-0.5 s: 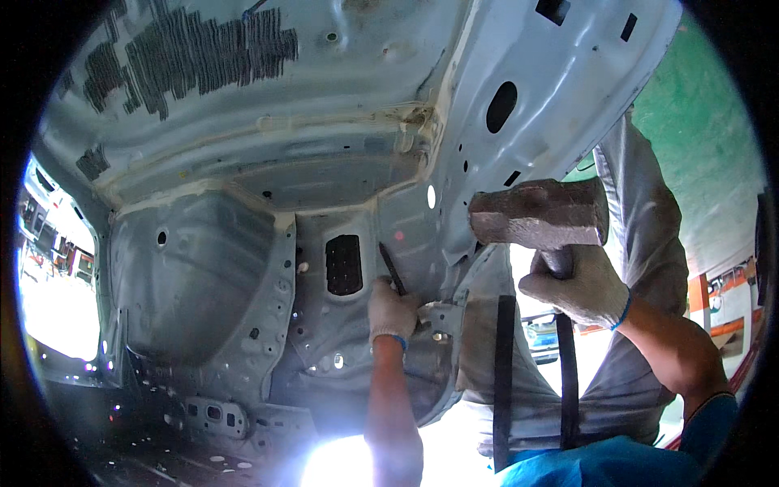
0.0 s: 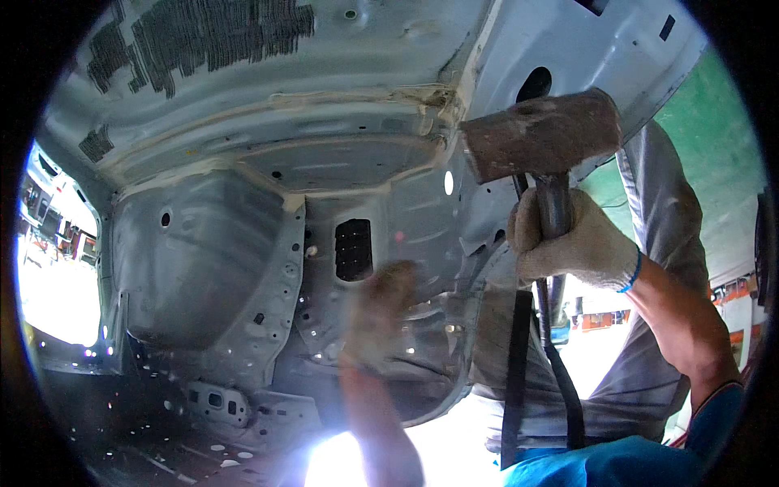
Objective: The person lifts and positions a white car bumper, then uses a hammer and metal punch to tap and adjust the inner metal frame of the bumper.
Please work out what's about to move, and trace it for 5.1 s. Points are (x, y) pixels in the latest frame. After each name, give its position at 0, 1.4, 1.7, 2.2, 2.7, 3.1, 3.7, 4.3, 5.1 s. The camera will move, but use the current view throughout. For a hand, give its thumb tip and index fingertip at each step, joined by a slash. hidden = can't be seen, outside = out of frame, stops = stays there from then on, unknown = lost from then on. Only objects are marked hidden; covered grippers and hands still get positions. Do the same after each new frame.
short-handled sledgehammer: (550, 183) (513, 177) (516, 185) (580, 241) (554, 275) (551, 291) (584, 293) (686, 283) (740, 274)
dark metal punch: (536, 258) (548, 246) (556, 259) (585, 321) (562, 336) (559, 345) (549, 385) (510, 405) (461, 368)
left hand: (428, 302)/(422, 282) (384, 266)/(368, 271) (452, 295)/(433, 283) (551, 355)/(547, 338) (555, 352)/(544, 337) (564, 356)/(569, 353) (554, 375)/(541, 376) (515, 404)/(500, 402) (480, 373)/(435, 359)
right hand: (525, 277)/(535, 251) (527, 235)/(531, 228) (527, 250)/(531, 236) (569, 321)/(574, 299) (542, 324)/(545, 306) (540, 321)/(540, 310) (573, 319)/(568, 295) (667, 290)/(671, 285) (728, 293)/(735, 288)

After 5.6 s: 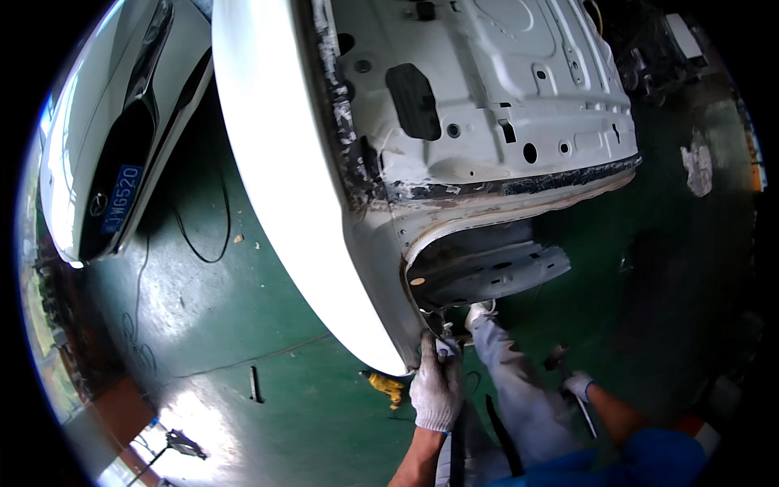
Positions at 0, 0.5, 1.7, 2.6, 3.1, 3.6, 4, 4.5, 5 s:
short-handled sledgehammer: (570, 379) (574, 368) hidden (553, 386) (587, 371) (546, 393) (499, 391) (505, 398) (513, 389)
dark metal punch: (441, 346) (410, 409) (283, 319) (294, 334) (322, 298) (393, 322) (469, 353) (495, 322) (491, 288)
left hand: (450, 361)/(422, 334) (396, 405)/(390, 391) (249, 305)/(257, 297) (256, 334)/(259, 325) (293, 295)/(295, 285) (400, 323)/(401, 289) (483, 364)/(503, 343) (505, 329)/(525, 306) (502, 291)/(523, 265)
right hand: (562, 387)/(562, 389) (567, 375)/(568, 378) (525, 460)/(534, 463) (547, 410)/(552, 406) (576, 394)/(582, 393) (535, 417)/(543, 411) (489, 416)/(495, 414) (492, 406)/(496, 409) (499, 398)/(505, 399)

